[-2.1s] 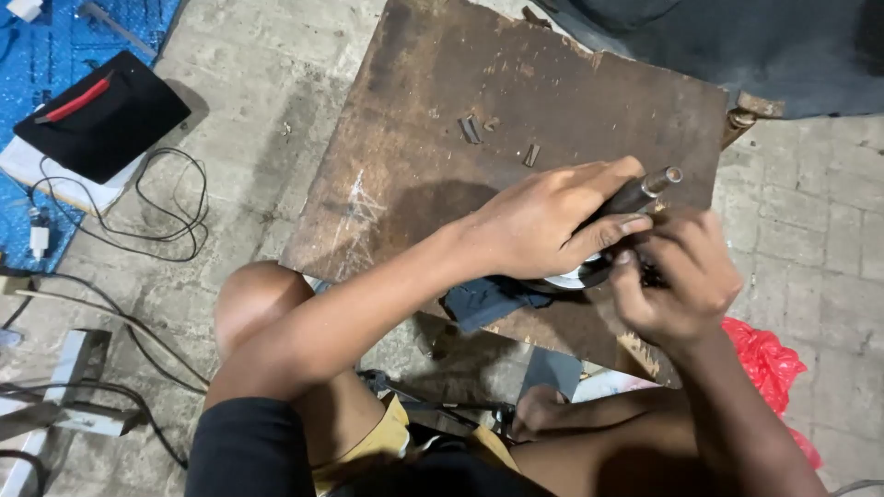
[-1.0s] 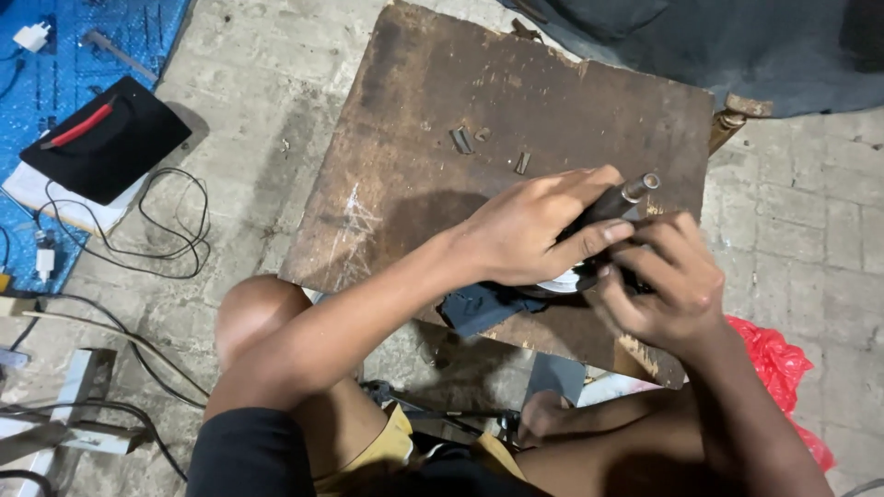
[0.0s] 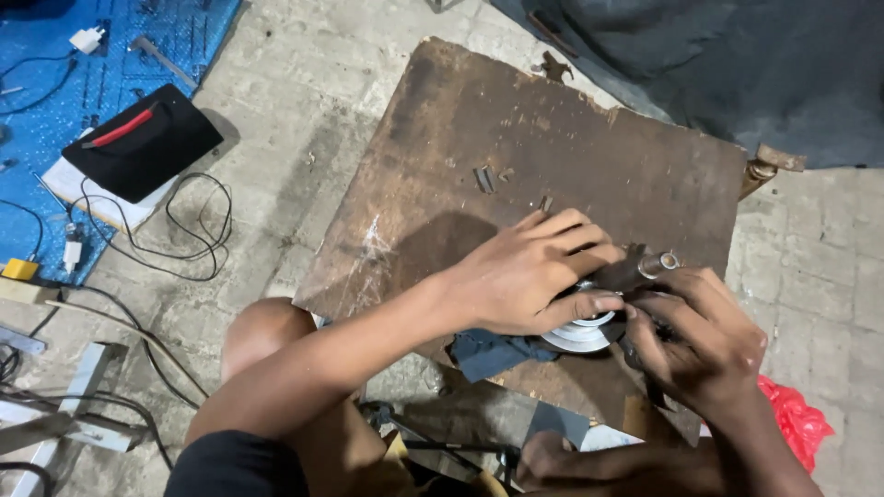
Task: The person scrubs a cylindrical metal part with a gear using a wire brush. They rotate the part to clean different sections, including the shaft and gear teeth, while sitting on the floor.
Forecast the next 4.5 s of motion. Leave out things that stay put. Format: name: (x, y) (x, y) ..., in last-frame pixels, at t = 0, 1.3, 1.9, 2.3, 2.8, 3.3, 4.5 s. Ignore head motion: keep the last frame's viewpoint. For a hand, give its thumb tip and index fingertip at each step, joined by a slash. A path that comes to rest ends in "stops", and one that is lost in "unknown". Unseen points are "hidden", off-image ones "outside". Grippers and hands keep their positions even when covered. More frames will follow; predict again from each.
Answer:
metal crankshaft with gear and connecting rod: (594, 304) (584, 287) (582, 283) (590, 288) (588, 287) (582, 279) (575, 274)
left hand: (610, 308)/(613, 257) (598, 284)/(599, 254) (603, 278)/(591, 240) (612, 283)/(601, 235) (613, 280)/(601, 233) (598, 266)/(591, 225) (592, 256)/(587, 220)
right hand: (634, 312)/(639, 300) (617, 313)/(639, 314) (625, 304)/(652, 315) (632, 306)/(653, 321) (629, 306)/(641, 310) (618, 291)/(624, 268) (611, 292)/(609, 276)

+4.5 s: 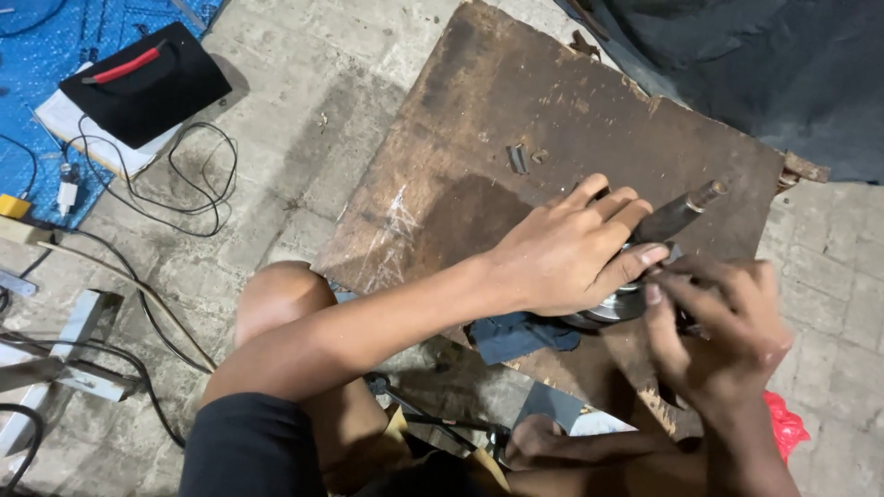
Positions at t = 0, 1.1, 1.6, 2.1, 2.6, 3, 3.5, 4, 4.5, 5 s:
metal crankshaft with gear and connecting rod: (624, 271) (638, 281) (639, 282) (635, 282) (636, 286) (630, 283) (621, 278) (629, 282) stops
left hand: (650, 254)/(641, 216) (666, 281)/(657, 231) (662, 283)/(656, 232) (664, 281)/(652, 234) (666, 281)/(653, 235) (660, 275)/(649, 245) (651, 256)/(639, 233) (654, 262)/(639, 235) (649, 266)/(640, 221) (655, 267)/(638, 230)
right hand: (653, 292)/(656, 276) (661, 302)/(673, 297) (650, 317)/(657, 301) (656, 310)/(664, 298) (668, 300)/(676, 288) (661, 308)/(668, 307) (645, 289)/(647, 283) (683, 280)/(689, 281) (663, 287)/(665, 286) (670, 300)/(674, 283)

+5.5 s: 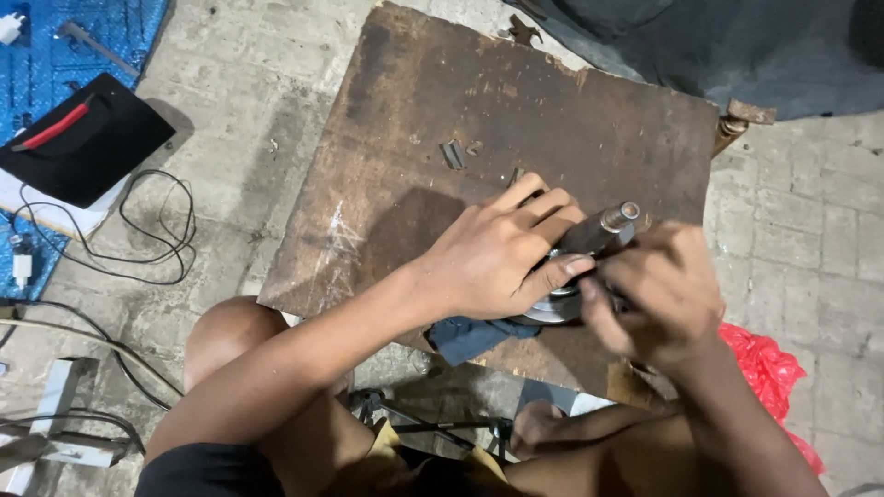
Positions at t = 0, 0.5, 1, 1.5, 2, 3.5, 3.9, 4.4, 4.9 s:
metal crankshaft with gear and connecting rod: (564, 273) (568, 274) (571, 275) (570, 273) (566, 272) (539, 242) (546, 250) (548, 246) (545, 238)
small dark piece of sandpaper: hidden hidden hidden hidden hidden (606, 219) (610, 240) (587, 280) (554, 288)
left hand: (582, 257)/(572, 229) (586, 261)/(575, 231) (590, 260)/(579, 236) (587, 258)/(575, 236) (586, 252)/(579, 230) (553, 216)/(539, 218) (568, 223)/(566, 212) (576, 216)/(538, 217) (565, 201)/(538, 203)
right hand: (588, 278)/(598, 276) (584, 306)/(581, 293) (579, 305)/(576, 298) (577, 296)/(577, 288) (598, 279)/(596, 266) (621, 230)/(617, 214) (624, 250)/(633, 240) (594, 296)/(587, 275) (571, 325)/(559, 278)

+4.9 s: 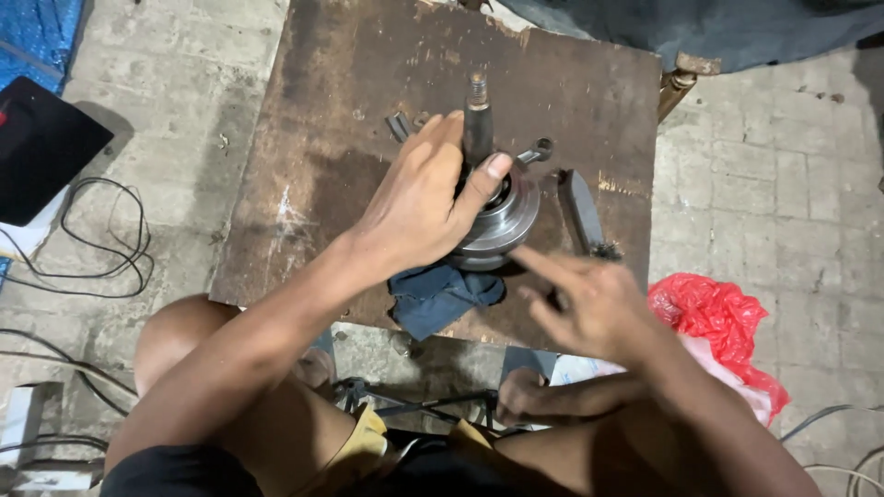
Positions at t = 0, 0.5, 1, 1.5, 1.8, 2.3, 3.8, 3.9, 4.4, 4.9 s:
metal crankshaft with gear and connecting rod: (488, 204) (485, 193) (493, 202) (495, 202) (498, 199) (523, 214) (534, 221) (533, 222) (534, 221) (537, 213)
small dark piece of sandpaper: (512, 257) (517, 240) (537, 235) (534, 240) (533, 246) (548, 262) (500, 277) (510, 275) (554, 263) hidden
left hand: (499, 162)/(479, 170) (486, 148)/(478, 153) (499, 165)/(503, 154) (507, 175)/(499, 162) (513, 178)/(503, 165) (516, 228)/(513, 157) (567, 210)/(535, 161) (565, 210)/(532, 163) (566, 221)/(564, 152) (579, 213)/(552, 166)
right hand: (534, 292)/(517, 246) (537, 282)/(524, 232) (553, 276)/(540, 227) (546, 291)/(543, 231) (541, 298)/(540, 236) (542, 311)/(550, 254) (527, 331)/(513, 271) (553, 310)/(551, 262) (562, 296)/(562, 253) (555, 276)/(558, 253)

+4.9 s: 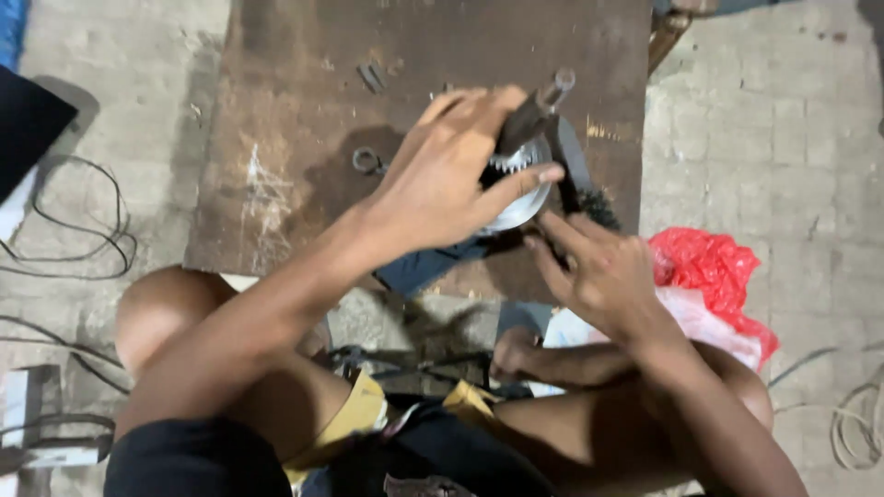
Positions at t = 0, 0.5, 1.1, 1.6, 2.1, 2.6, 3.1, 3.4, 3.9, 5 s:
left hand: (554, 168)/(525, 121) (527, 161)/(521, 127) (536, 166)/(523, 114) (536, 165)/(519, 128) (534, 161)/(515, 111) (537, 160)/(516, 116) (537, 162)/(514, 120) (538, 163)/(514, 120) (539, 166)/(514, 116) (539, 163)/(510, 108)
right hand: (538, 240)/(540, 216) (559, 226)/(547, 205) (536, 241)/(528, 229) (531, 244)/(528, 231) (537, 235)/(533, 221) (523, 245)/(522, 230) (523, 249)/(523, 233) (517, 251)/(519, 235) (526, 248)/(525, 232) (546, 234)/(542, 214)

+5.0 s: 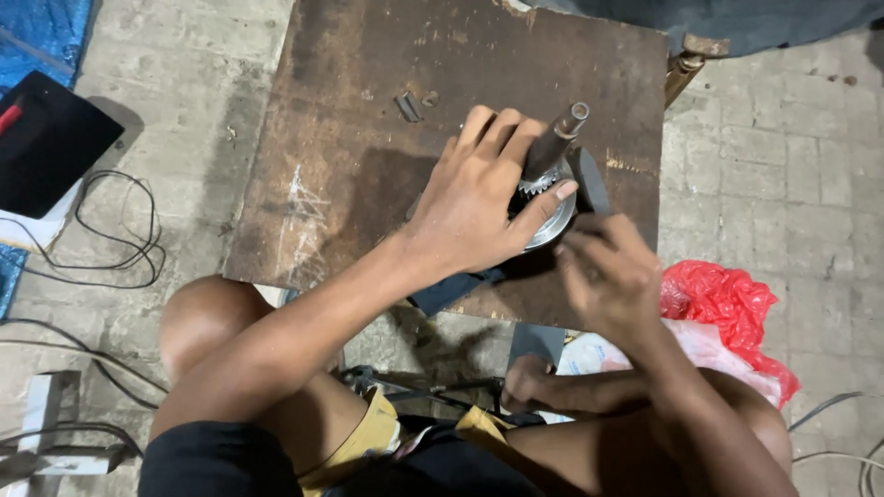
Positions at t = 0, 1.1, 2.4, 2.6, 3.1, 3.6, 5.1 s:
metal crankshaft with gear and connecting rod: (537, 192) (538, 189) (534, 187) (530, 189) (529, 180) (505, 168) (439, 165)
small dark piece of sandpaper: hidden hidden (559, 235) (554, 235) (541, 233) (528, 232) (526, 165)
left hand: (564, 187)/(538, 135) (562, 184)/(536, 139) (560, 178)/(531, 134) (556, 179)/(528, 138) (546, 174)/(522, 126) (515, 141)/(502, 122) (440, 141)/(442, 111)
right hand: (566, 255)/(562, 236) (561, 250)/(560, 238) (562, 242)/(560, 232) (550, 249)/(551, 240) (583, 224)/(578, 215) (533, 233)/(537, 235) (530, 163)/(526, 167)

